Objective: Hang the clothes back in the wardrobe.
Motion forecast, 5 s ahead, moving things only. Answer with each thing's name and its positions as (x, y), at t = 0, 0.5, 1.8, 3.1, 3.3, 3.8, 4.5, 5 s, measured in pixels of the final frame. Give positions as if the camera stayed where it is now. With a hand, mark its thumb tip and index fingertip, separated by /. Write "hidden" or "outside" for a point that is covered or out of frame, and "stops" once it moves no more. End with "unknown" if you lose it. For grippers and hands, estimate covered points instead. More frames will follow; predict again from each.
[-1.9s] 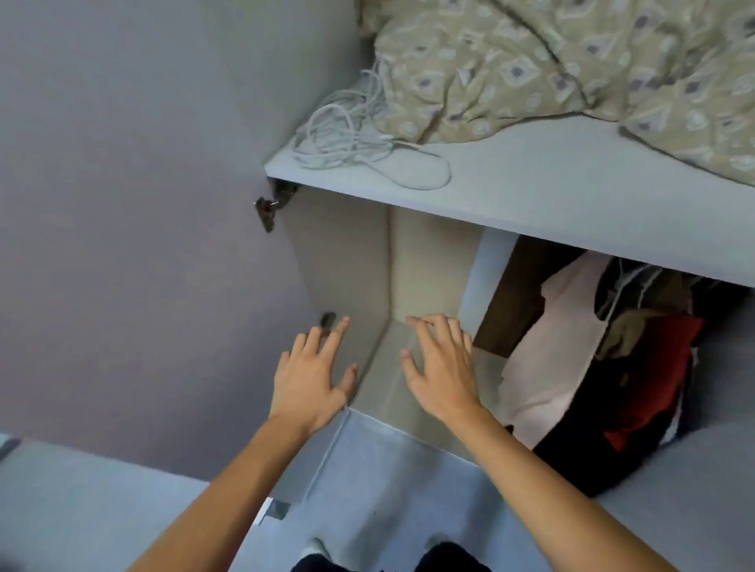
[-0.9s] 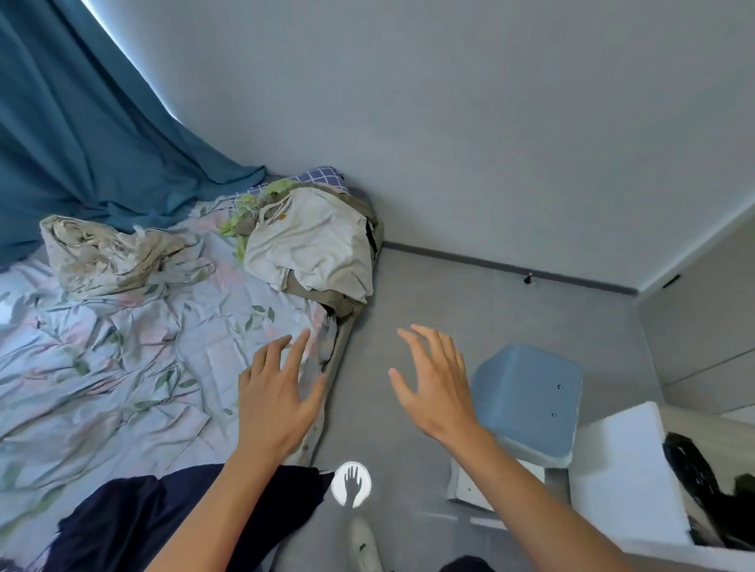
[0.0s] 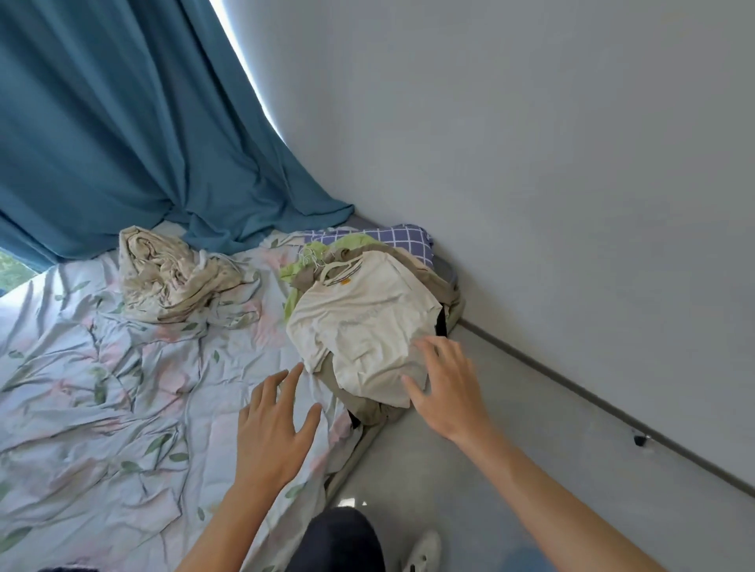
white T-shirt on hanger: (366, 324) (366, 324) (371, 313) (364, 299) (361, 296) (373, 289) outside outside
khaki shirt on hanger: (360, 405) (360, 405) (360, 405) (341, 290) (343, 297) (297, 330) outside outside
left hand: (315, 404)/(301, 367) (322, 290)/(306, 282) (316, 288)/(315, 295) (315, 279)/(311, 285) (312, 276)/(306, 281) (295, 308)/(300, 309) (330, 538)/(329, 564) outside
right hand: (407, 377)/(414, 345) (392, 268)/(394, 251) (361, 254)/(364, 254) (354, 250)/(361, 241) (356, 243)/(358, 233) (341, 243)/(342, 243) (335, 536)/(366, 502) outside

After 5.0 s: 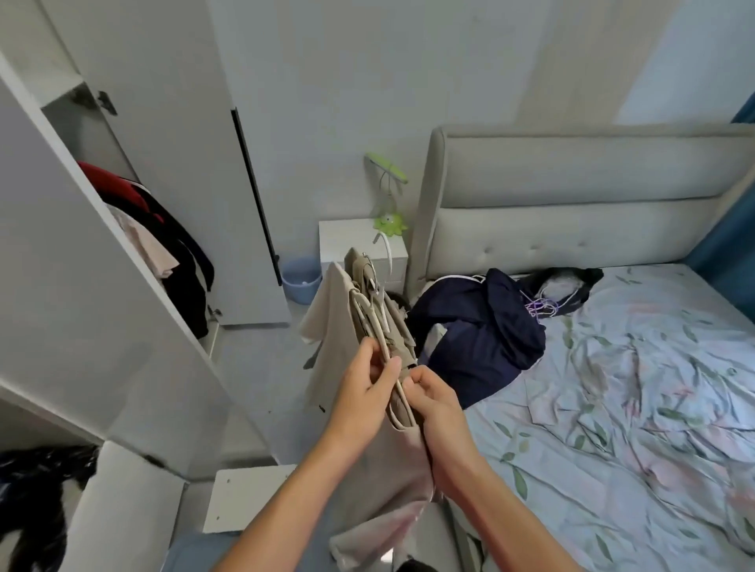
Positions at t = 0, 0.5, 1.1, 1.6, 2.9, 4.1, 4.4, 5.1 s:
white T-shirt on hanger: (372, 454) (307, 298) (247, 218) (209, 187) (103, 242) (94, 185) (76, 174) hidden
khaki shirt on hanger: (389, 324) (354, 299) (267, 205) (234, 183) (117, 221) (143, 204) (130, 181) hidden
left hand: (397, 358)/(394, 364) (280, 272)/(286, 281) (203, 213)/(214, 224) (169, 198)/(172, 198) (22, 224)/outside (84, 205)/(50, 199) (107, 227)/(68, 234) (352, 308)/(361, 335)
right hand: (399, 384)/(402, 397) (356, 259)/(365, 270) (274, 199)/(282, 203) (216, 178)/(223, 176) (58, 197)/(65, 200) (87, 174)/(87, 177) (93, 205)/(81, 206) (307, 305)/(289, 325)

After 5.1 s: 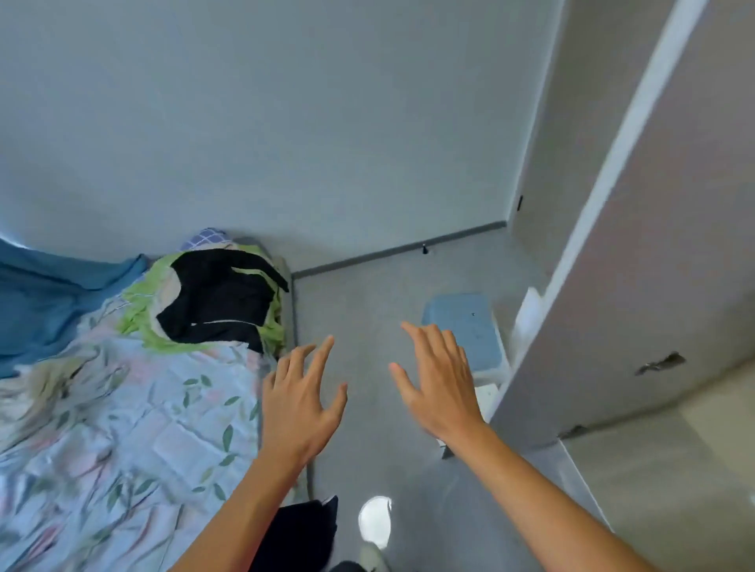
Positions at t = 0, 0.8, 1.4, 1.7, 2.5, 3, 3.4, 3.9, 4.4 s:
black long-sleeve top on hanger: (218, 295) (218, 295) (218, 295) (218, 295) (218, 295) (214, 290) (204, 277) (171, 235) (186, 248)
pale pink ribbed top on hanger: (165, 295) (165, 295) (165, 295) (165, 295) (165, 295) (171, 291) (166, 276) (136, 237) (154, 249)
left hand: (344, 382)/(329, 340) (190, 274)/(174, 267) (148, 243)/(132, 248) (145, 248)/(133, 256) (171, 317)/(165, 320) (162, 317)/(159, 316) (157, 299)/(153, 300) (135, 250)/(130, 253) (183, 257)/(172, 259)
right hand: (395, 362)/(404, 327) (236, 237)/(235, 223) (182, 203)/(178, 196) (169, 214)/(164, 210) (183, 265)/(179, 263) (178, 268)/(173, 263) (170, 252)/(172, 249) (137, 215)/(144, 210) (145, 224)/(141, 219)

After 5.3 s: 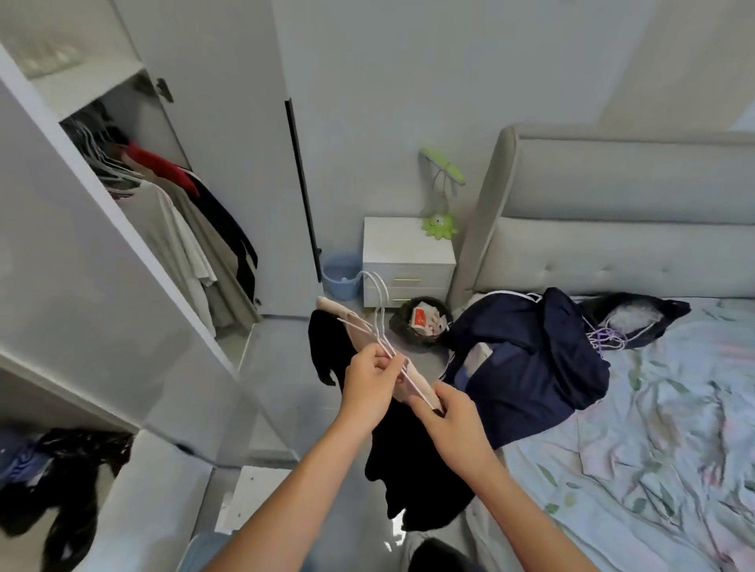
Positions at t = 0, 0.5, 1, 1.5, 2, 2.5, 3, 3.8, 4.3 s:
black long-sleeve top on hanger: (401, 454) (385, 318) (320, 259) (245, 228) (209, 221) (158, 240) (140, 238) (165, 196) (154, 164)
pale pink ribbed top on hanger: (360, 336) (373, 280) (334, 242) (266, 203) (223, 189) (164, 210) (152, 210) (167, 180) (169, 158)
left hand: (399, 355)/(398, 364) (348, 265)/(348, 272) (295, 214)/(295, 219) (202, 201)/(209, 197) (140, 201)/(142, 193) (69, 197)/(69, 198) (95, 213)/(73, 206) (130, 182)/(101, 184) (182, 235)/(151, 252)
right hand: (411, 396)/(428, 415) (378, 286)/(386, 296) (303, 220)/(309, 226) (235, 185)/(238, 189) (181, 183)/(184, 184) (113, 184)/(115, 186) (115, 189)/(108, 187) (146, 165)/(140, 168) (180, 213)/(161, 215)

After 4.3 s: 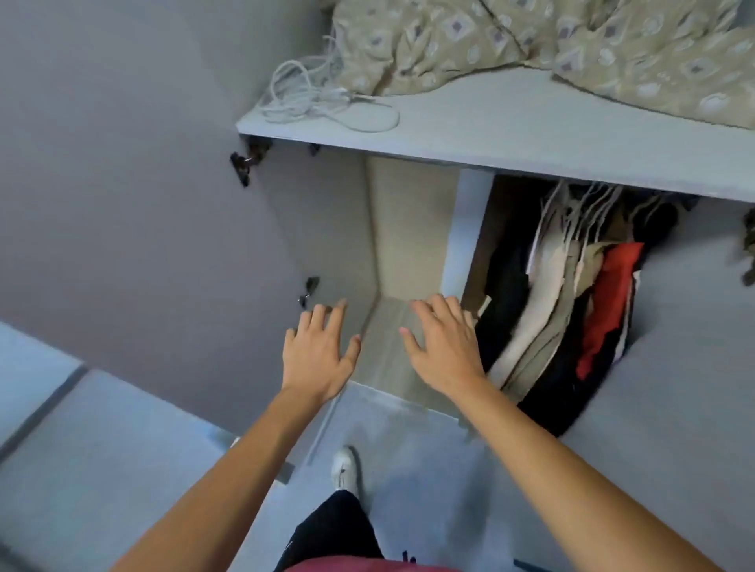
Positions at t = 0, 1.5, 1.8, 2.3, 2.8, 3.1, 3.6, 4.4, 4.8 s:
left hand: (357, 336)/(340, 305) outside outside outside outside outside outside outside outside
right hand: (406, 330)/(410, 308) outside outside outside outside outside outside outside outside

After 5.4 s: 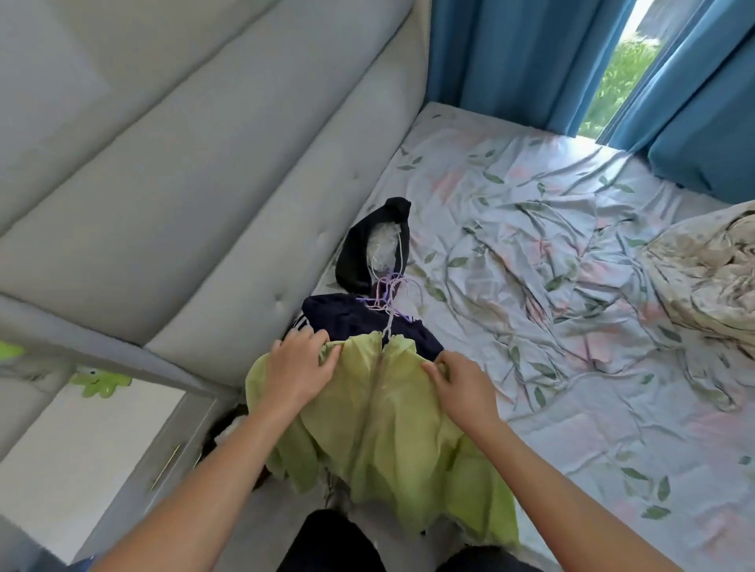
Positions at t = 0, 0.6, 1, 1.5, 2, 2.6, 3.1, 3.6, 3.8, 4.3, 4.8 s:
lime green zip jacket on hanger: (383, 430) (366, 391) (366, 394) (363, 398) (365, 395) (369, 416) (316, 554) outside outside outside outside
navy jacket on purple hanger: (360, 318) (360, 318) (360, 318) (306, 318) (315, 311) (372, 316) (298, 371) (215, 401) (125, 492) outside outside
left hand: (335, 346)/(321, 354) (351, 309)/(345, 309) (353, 311)/(349, 310) (351, 317)/(346, 315) (353, 319)/(351, 312) (342, 342)/(344, 327) outside outside unknown
right hand: (426, 360)/(437, 377) (397, 320)/(406, 316) (396, 323)/(403, 323) (393, 324)/(405, 331) (399, 327)/(408, 327) (400, 346)/(415, 348) (321, 506)/(364, 503) outside outside unknown

